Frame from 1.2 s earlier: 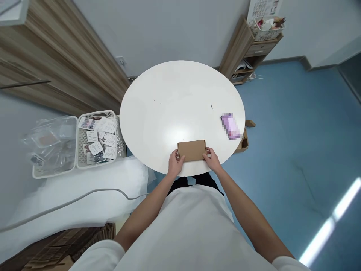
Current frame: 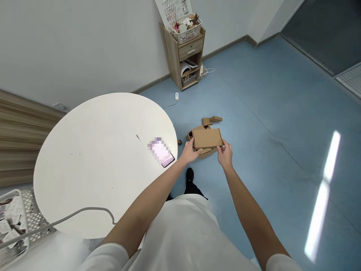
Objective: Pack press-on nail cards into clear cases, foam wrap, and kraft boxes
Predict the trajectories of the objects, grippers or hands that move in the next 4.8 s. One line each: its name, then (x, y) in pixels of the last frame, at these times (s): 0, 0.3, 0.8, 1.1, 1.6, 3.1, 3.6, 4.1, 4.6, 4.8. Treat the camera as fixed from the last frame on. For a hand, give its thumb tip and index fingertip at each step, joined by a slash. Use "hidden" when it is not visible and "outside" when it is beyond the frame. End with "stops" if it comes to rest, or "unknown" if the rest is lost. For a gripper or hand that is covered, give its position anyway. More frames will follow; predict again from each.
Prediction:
purple press-on nail card: hidden hidden hidden hidden hidden (24, 232) (13, 238) outside (27, 246) (46, 237)
left hand: (202, 150)/(196, 138) (202, 155)/(197, 142) (162, 183)/(163, 175) (118, 211)/(122, 202) (82, 237)/(87, 226) (24, 233)/(22, 230) unknown
right hand: (218, 146)/(222, 140) (216, 151)/(221, 143) (202, 167)/(206, 158) (144, 197)/(150, 183) (94, 214)/(101, 206) (21, 233)/(22, 227) (17, 236)/(14, 228) outside (22, 247)/(35, 232) (43, 232)/(53, 222)

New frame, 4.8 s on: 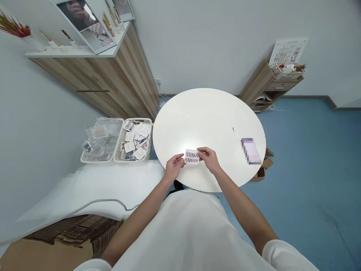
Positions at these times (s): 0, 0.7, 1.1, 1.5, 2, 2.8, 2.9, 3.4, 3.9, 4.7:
purple press-on nail card: (192, 157) (217, 159) (221, 160) (219, 160) (220, 160) (219, 161) (219, 162) (219, 161) (218, 158) (216, 157)
left hand: (185, 159)/(184, 155) (211, 162)/(206, 153) (219, 168)/(216, 152) (217, 169)/(212, 154) (217, 167)/(212, 156) (215, 164)/(213, 164) (215, 164)/(213, 164) (213, 164)/(210, 158) (214, 164)/(210, 161) (212, 163)/(209, 158)
right hand: (199, 152)/(197, 150) (224, 166)/(220, 151) (228, 168)/(224, 152) (226, 168)/(223, 152) (227, 168)/(223, 153) (228, 160)/(222, 154) (228, 158)/(222, 154) (227, 156)/(222, 154) (225, 155)/(221, 152) (223, 151)/(219, 151)

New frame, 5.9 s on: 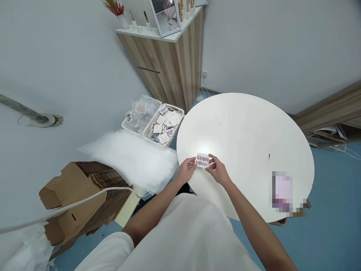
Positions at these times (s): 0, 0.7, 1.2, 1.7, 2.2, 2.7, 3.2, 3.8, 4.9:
purple press-on nail card: (202, 160) (189, 151) (189, 151) (186, 143) (185, 141) stops
left hand: (197, 165)/(197, 159) (186, 155)/(186, 147) (184, 156)/(184, 148) (182, 150)/(182, 141) (181, 148)/(180, 140) (181, 149)/(180, 140) (178, 155)/(176, 148) (160, 176)/(158, 171) unknown
right hand: (207, 169)/(208, 155) (192, 156)/(194, 146) (189, 159)/(196, 150) (186, 151)/(193, 143) (185, 149)/(192, 141) (183, 150)/(191, 141) (189, 156)/(196, 147) (189, 163)/(191, 158) (145, 125)/(145, 124)

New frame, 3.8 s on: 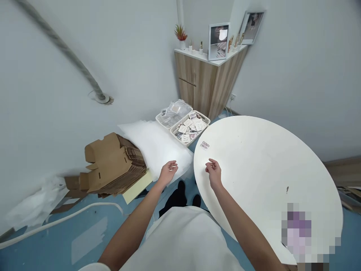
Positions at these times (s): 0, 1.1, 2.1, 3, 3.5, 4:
clear hinged plastic case: hidden (172, 122) (168, 120) (188, 134) (241, 184) (265, 210)
right hand: (208, 164)/(209, 161) (174, 123)/(174, 122) (172, 118)/(171, 116) (193, 131)/(196, 130) (256, 192)/(253, 184) (279, 221)/(279, 216)

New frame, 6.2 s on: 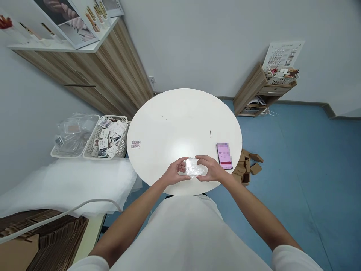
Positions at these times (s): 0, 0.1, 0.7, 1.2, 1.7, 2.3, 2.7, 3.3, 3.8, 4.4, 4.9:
clear hinged plastic case: (193, 167) (192, 168) (191, 165) (191, 161) (191, 160) (187, 159) (185, 160) (188, 162) stops
left hand: (191, 179)/(189, 159) (190, 178)/(189, 158) (185, 170)/(185, 165) (184, 173)/(183, 166) (183, 171)/(183, 165) (180, 169)/(179, 162) (176, 168)/(177, 162) (182, 176)/(182, 167) (182, 178)/(181, 170) (145, 166)/(146, 159) (131, 152)/(132, 140)
right hand: (199, 178)/(197, 167) (199, 177)/(197, 166) (197, 170)/(196, 162) (198, 144)/(194, 153) (203, 145)/(194, 153) (192, 169)/(193, 163) (189, 169)/(191, 163) (193, 173)/(194, 167) (193, 177)/(193, 170) (177, 165)/(183, 154) (141, 150)/(143, 141)

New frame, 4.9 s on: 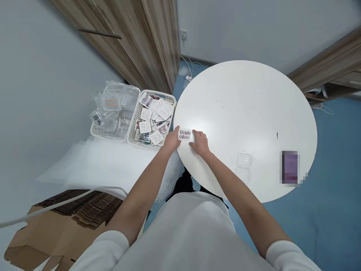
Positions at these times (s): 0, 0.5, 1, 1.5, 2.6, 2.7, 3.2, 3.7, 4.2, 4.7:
purple press-on nail card: (184, 135) (186, 135) (189, 136) (230, 153) (243, 174) (243, 175) (243, 174) (248, 176) (262, 180) (268, 183)
clear hinged plastic case: (244, 168) (244, 168) (244, 168) (244, 168) (244, 168) (244, 168) (244, 168) (248, 170) (263, 172) (268, 175)
left hand: (179, 141)/(179, 127) (179, 141)/(181, 129) (183, 143)/(185, 130) (221, 160)/(225, 145) (237, 181)/(240, 169) (237, 181)/(241, 169) (238, 180)/(234, 169) (239, 177)/(237, 168) (258, 183)/(252, 170) (261, 184)/(254, 172)
right hand: (191, 142)/(193, 131) (190, 140)/(191, 130) (194, 143)/(194, 130) (234, 161)/(237, 146) (245, 182)/(247, 169) (246, 182)/(247, 169) (251, 179)/(250, 167) (257, 180)/(253, 169) (280, 170)/(271, 167) (285, 176)/(279, 169)

